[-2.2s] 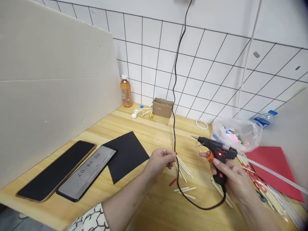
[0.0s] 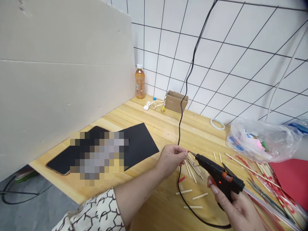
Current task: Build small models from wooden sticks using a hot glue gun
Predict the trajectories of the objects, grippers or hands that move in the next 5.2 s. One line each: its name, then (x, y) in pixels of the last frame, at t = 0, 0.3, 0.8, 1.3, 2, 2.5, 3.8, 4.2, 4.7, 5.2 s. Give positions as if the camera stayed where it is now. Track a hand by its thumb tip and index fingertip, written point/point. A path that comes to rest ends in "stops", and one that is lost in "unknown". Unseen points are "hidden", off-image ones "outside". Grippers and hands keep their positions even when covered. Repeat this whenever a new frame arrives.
black hot glue gun: (220, 176) (222, 177) (219, 175) (224, 174) (244, 169) hidden (204, 134) (208, 135) stops
wooden stick with red end piece: (191, 159) (191, 159) (192, 160) (195, 160) (197, 162) (190, 147) (194, 152) (195, 154) (197, 157) (199, 157)
left hand: (189, 153)/(189, 156) (189, 154)/(188, 156) (190, 154)/(188, 156) (191, 155)/(189, 158) (192, 154)/(189, 157) (184, 142)/(181, 145) (190, 145)/(186, 148) (195, 150)/(191, 152) (198, 155)/(194, 155) (197, 155)/(194, 154)
right hand: (212, 191)/(208, 185) (212, 189)/(208, 186) (211, 191)/(215, 199) (214, 187)/(211, 186) (231, 177)/(226, 169) unknown

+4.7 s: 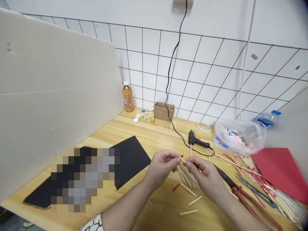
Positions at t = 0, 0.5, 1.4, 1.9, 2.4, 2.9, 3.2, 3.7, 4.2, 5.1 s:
left hand: (184, 159)/(182, 159) (183, 159)/(182, 158) (183, 161)/(183, 159) (178, 154)/(182, 161) (182, 160)/(180, 162) (183, 160)/(181, 159) (183, 160)/(180, 160) (182, 159)/(181, 160) (182, 160)/(181, 161) (181, 156)/(180, 163)

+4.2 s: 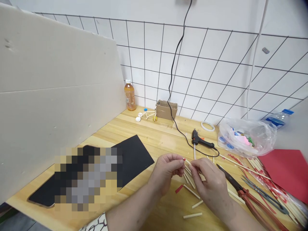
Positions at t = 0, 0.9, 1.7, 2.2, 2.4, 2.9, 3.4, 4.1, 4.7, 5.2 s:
wooden stick with red end piece: (188, 162) (187, 163) (187, 164) (186, 164) (186, 165) (186, 165) (186, 165) (188, 169) (185, 168) (184, 169)
right hand: (193, 167)/(191, 170) (192, 167)/(190, 171) (191, 169)/(189, 175) (193, 169)/(189, 176) (193, 169)/(190, 176) (193, 170)/(191, 178) (193, 170)/(190, 178) (189, 171)/(186, 173) (184, 169)/(187, 177) (185, 168)/(188, 177)

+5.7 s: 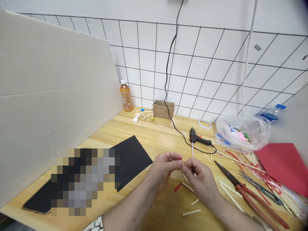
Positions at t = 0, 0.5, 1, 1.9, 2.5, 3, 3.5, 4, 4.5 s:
wooden stick with red end piece: (182, 167) (182, 162) (182, 162) (179, 167) (182, 162) (179, 157) (176, 152) stops
left hand: (185, 164)/(181, 159) (185, 161)/(181, 160) (186, 162)/(182, 161) (184, 160)/(181, 161) (188, 164)/(182, 163) (184, 159)/(179, 158) (180, 155)/(176, 154) stops
right hand: (182, 166)/(185, 174) (180, 166)/(183, 174) (177, 169)/(177, 174) (178, 168)/(179, 176) (177, 166)/(176, 173) (192, 153)/(192, 155) (197, 146)/(200, 149) (207, 144)/(202, 141) (202, 138)/(202, 135)

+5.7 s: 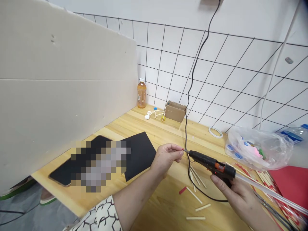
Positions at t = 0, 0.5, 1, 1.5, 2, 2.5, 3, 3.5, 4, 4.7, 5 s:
black hot glue gun: (215, 166) (215, 165) (215, 165) (215, 165) (224, 159) (208, 138) (204, 140) (207, 140) stops
wooden stick with red end piece: (183, 150) (184, 150) (184, 151) (185, 150) (185, 151) (186, 151) (188, 152) (193, 158) (193, 158) (193, 160) (191, 165)
left hand: (186, 153)/(183, 151) (187, 154)/(183, 152) (187, 154)/(183, 152) (187, 154)/(183, 153) (187, 155)/(183, 153) (188, 155)/(184, 154) (190, 156)/(186, 155) (194, 162)/(191, 161) (192, 160)/(191, 160) (193, 161)/(188, 157) (194, 160)/(192, 158)
right hand: (212, 177)/(208, 168) (212, 176)/(208, 168) (213, 175)/(209, 169) (213, 175)/(209, 167) (218, 169)/(213, 164) (213, 148)/(210, 142) (208, 147)/(206, 141) (199, 155)/(197, 157) (193, 170)/(191, 168) (183, 165)/(181, 167) (185, 168)/(184, 174)

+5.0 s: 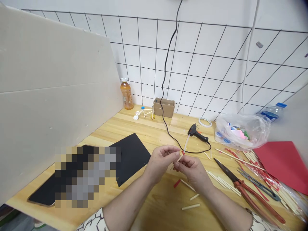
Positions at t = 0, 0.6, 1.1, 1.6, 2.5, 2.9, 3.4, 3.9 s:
left hand: (181, 153)/(180, 152) (182, 155)/(180, 157) (180, 155)/(180, 156) (181, 155)/(180, 157) (181, 155)/(180, 158) (178, 157)/(181, 158) (179, 156)/(180, 158) (183, 159)/(181, 159)
right hand: (174, 163)/(175, 168) (173, 169)/(174, 173) (174, 168)/(176, 173) (174, 166)/(177, 172) (174, 165)/(178, 171) stops

